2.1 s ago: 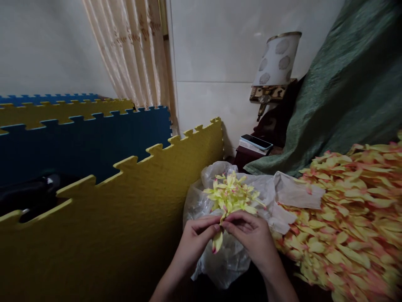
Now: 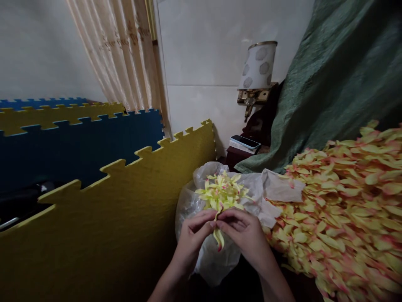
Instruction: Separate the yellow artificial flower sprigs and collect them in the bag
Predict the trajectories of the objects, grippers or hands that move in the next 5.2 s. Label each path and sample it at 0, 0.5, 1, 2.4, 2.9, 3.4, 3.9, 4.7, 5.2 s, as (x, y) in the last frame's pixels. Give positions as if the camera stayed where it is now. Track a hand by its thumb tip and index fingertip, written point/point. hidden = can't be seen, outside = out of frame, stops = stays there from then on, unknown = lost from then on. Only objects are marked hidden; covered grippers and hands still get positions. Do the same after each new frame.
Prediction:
stack of yellow flower sprigs: (217, 228) (222, 234) (222, 233) (212, 212) (218, 237) (220, 237) (191, 207) (219, 240) (219, 240)
left hand: (217, 222)/(221, 214) (221, 227)/(226, 219) (223, 227)/(226, 220) (212, 212)/(212, 209) (220, 234)/(223, 227) (223, 229)/(222, 228) (191, 204)/(191, 206) (221, 236)/(228, 231) (220, 238)/(227, 232)
right hand: (216, 222)/(217, 219) (219, 227)/(221, 223) (220, 226)/(223, 225) (216, 212)/(217, 210) (219, 236)/(224, 231) (217, 232)/(220, 229) (243, 183)/(244, 182) (218, 238)/(226, 233) (220, 237)/(225, 234)

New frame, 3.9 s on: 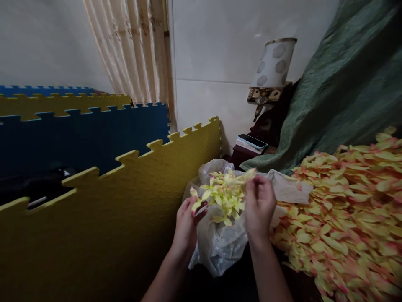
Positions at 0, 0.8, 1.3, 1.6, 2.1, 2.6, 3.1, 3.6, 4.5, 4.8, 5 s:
stack of yellow flower sprigs: (199, 201) (227, 234) (226, 233) (230, 233) (201, 204) (208, 210) (220, 227) (226, 231) (202, 207) (224, 223) (225, 224)
left hand: (199, 198)/(198, 200) (230, 230)/(236, 226) (228, 232)/(235, 227) (231, 232)/(236, 228) (202, 201)/(201, 203) (210, 202)/(211, 202) (226, 222)/(230, 223) (229, 228)/(230, 225) (203, 200)/(203, 204) (223, 218)/(224, 215) (229, 230)/(229, 218)
right hand: (253, 181)/(253, 181) (226, 232)/(233, 228) (227, 231)/(232, 228) (228, 226)/(229, 226) (242, 204)/(244, 204) (225, 196)/(222, 195) (223, 221)/(226, 221) (226, 225)/(229, 227) (236, 189)/(235, 184) (220, 218)/(221, 216) (226, 220)/(227, 218)

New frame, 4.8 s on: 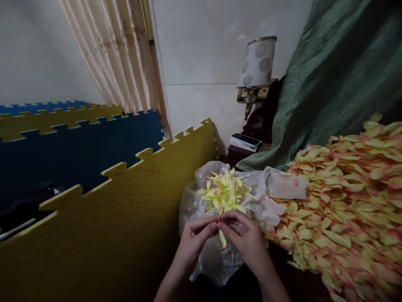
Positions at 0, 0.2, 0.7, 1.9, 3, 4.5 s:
stack of yellow flower sprigs: (222, 230) (223, 230) (225, 236) (228, 263) (204, 221) (208, 223)
left hand: (220, 225)/(222, 221) (227, 236)/(227, 224) (229, 241)/(230, 229) (231, 261)/(234, 251) (205, 217)/(206, 212) (204, 212)/(204, 215)
right hand: (217, 225)/(219, 222) (224, 226)/(224, 223) (228, 231)/(229, 228) (230, 248)/(230, 248) (211, 210)/(211, 204) (240, 233)/(248, 239)

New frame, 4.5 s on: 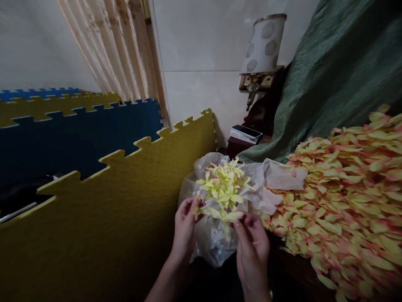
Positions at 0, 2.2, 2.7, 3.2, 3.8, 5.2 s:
stack of yellow flower sprigs: hidden outside outside (261, 300) outside outside
left hand: (203, 200)/(202, 203) outside outside (272, 297)/(275, 299) outside outside

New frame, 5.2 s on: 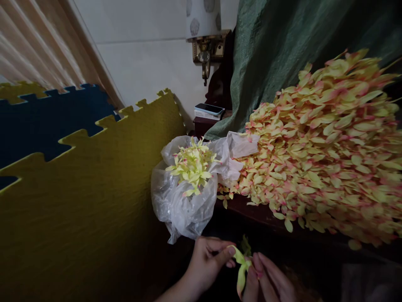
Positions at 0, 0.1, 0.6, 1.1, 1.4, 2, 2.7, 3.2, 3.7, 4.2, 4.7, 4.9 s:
stack of yellow flower sprigs: (242, 265) (245, 258) (236, 250) (236, 266) (239, 271) (237, 269) (238, 270) (237, 266) (235, 265) (235, 261) (231, 250) (227, 244)
left hand: (240, 247)/(243, 255) (237, 248)/(239, 245) (237, 245)/(238, 242) (240, 274)/(245, 257) (243, 278)/(249, 262) (243, 271)/(250, 261) (243, 271)/(250, 263) (241, 259)/(245, 269) (237, 256)/(237, 250) (234, 248)/(234, 248) (232, 239)/(230, 244) (229, 234)/(226, 239)
right hand: (249, 266)/(250, 261) (255, 260)/(255, 253) (250, 247)/(253, 246) (243, 265)/(239, 267) (240, 268)/(238, 269) (241, 265)/(240, 267) (242, 262)/(242, 268) (243, 257)/(241, 262) (239, 254)/(236, 241) (237, 252)/(233, 247) (235, 244)/(233, 243) (233, 242)/(231, 241)

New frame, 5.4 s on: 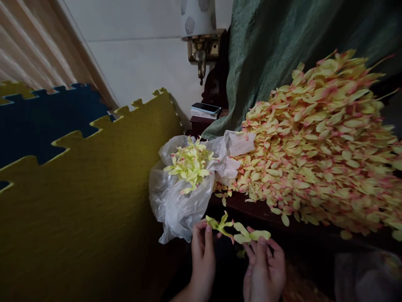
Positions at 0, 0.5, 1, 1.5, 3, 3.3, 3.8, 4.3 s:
stack of yellow flower sprigs: (220, 226) (181, 199) (168, 194) (188, 204) (209, 230) (209, 233) (209, 234) (207, 211)
single yellow flower sprig: (250, 235) (245, 201) hidden hidden hidden hidden hidden hidden
left hand: (213, 225)/(212, 227) (172, 196)/(172, 197) (166, 184)/(169, 184) (184, 200)/(189, 196) (205, 220)/(208, 219) (205, 223)/(210, 220) (206, 221)/(211, 221) (207, 220)/(208, 215)
right hand: (262, 238)/(264, 241) (255, 201)/(257, 202) (174, 182)/(174, 180) (187, 202)/(191, 198) (205, 224)/(207, 224) (205, 224)/(209, 226) (207, 221)/(209, 225) (208, 221)/(201, 217)

